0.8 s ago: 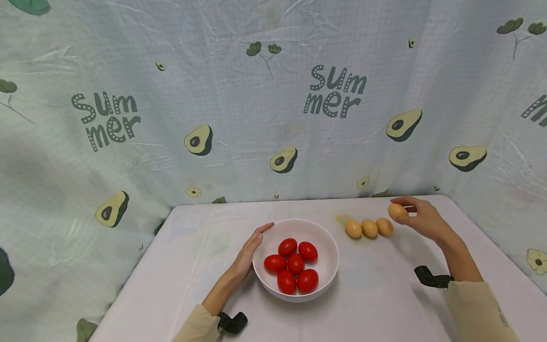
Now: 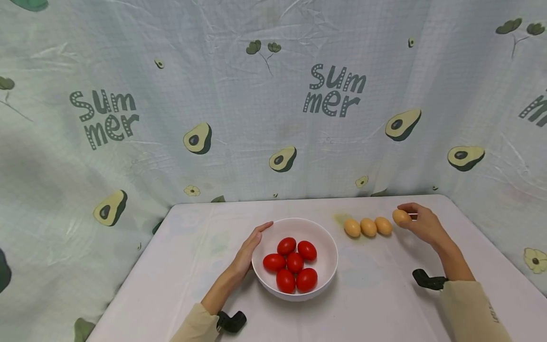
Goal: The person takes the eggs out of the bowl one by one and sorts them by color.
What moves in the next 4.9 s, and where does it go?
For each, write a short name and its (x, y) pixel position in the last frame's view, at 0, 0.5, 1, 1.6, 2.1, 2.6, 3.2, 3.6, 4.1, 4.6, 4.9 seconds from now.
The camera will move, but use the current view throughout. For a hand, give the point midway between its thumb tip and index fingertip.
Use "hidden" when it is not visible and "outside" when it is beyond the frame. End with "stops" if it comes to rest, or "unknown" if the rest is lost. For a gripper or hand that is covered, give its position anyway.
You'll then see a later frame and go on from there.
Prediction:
right hand: (393, 214) (393, 219) (392, 220) (392, 221) (392, 222) (394, 218) (374, 205) (358, 208) (325, 216) (285, 236) (272, 247)

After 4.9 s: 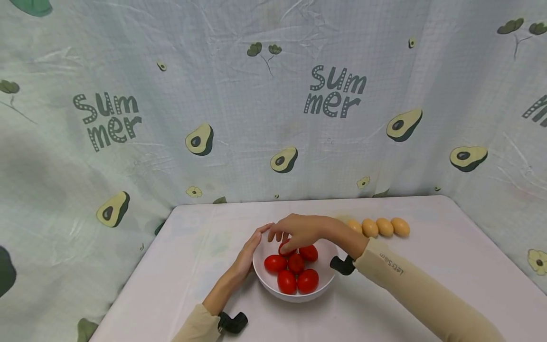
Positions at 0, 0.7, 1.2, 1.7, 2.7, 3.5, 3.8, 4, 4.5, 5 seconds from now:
red egg: (275, 263) (275, 263) (274, 265) (274, 264) (278, 247) (295, 232) (305, 230) (315, 229) (335, 227) (357, 228)
right hand: (272, 248) (267, 265) (269, 269) (269, 269) (269, 249) (287, 236) (298, 233) (306, 231) (326, 229) (348, 232)

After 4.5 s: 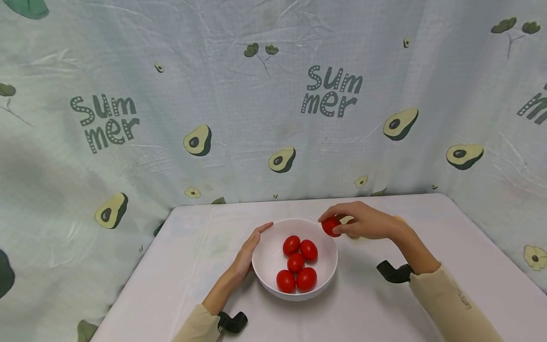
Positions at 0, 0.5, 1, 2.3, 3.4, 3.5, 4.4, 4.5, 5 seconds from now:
red egg: (332, 226) (354, 227) (361, 245) (359, 252) stops
right hand: (323, 228) (345, 231) (354, 244) (353, 251) (356, 245) (356, 243) (322, 227) (312, 227) (281, 236)

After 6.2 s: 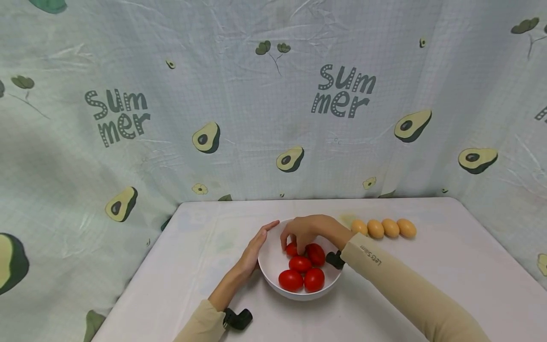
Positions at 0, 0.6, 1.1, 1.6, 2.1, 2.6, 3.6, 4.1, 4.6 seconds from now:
red egg: (293, 249) (294, 239) (299, 232) (317, 229) (349, 227) (380, 232) (388, 248) stops
right hand: (288, 255) (288, 243) (292, 235) (307, 234) (340, 232) (370, 234) (381, 249) stops

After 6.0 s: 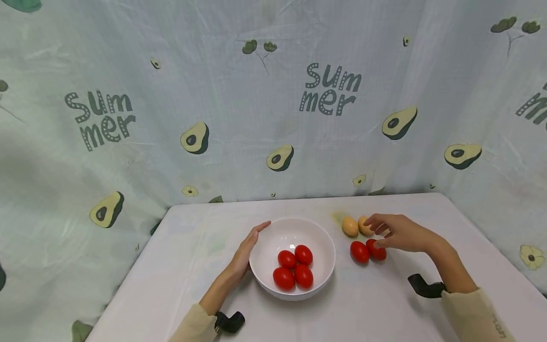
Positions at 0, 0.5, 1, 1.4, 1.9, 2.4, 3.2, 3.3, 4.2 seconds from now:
red egg: (286, 259) (286, 259) (286, 259) (286, 259) (286, 259) (285, 259) (283, 258) (283, 257) (295, 239)
right hand: (365, 235) (321, 225) (284, 233) (276, 246) (275, 254) (275, 261) (276, 264) (277, 263) (288, 243)

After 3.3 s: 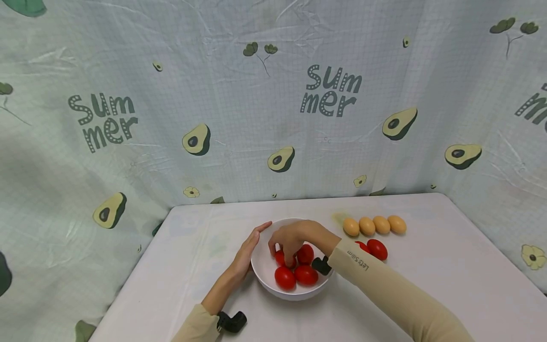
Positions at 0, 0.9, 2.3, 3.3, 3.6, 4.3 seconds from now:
red egg: (285, 257) (296, 240) (392, 236) (398, 246) stops
right hand: (278, 263) (290, 243) (381, 234) (389, 244) stops

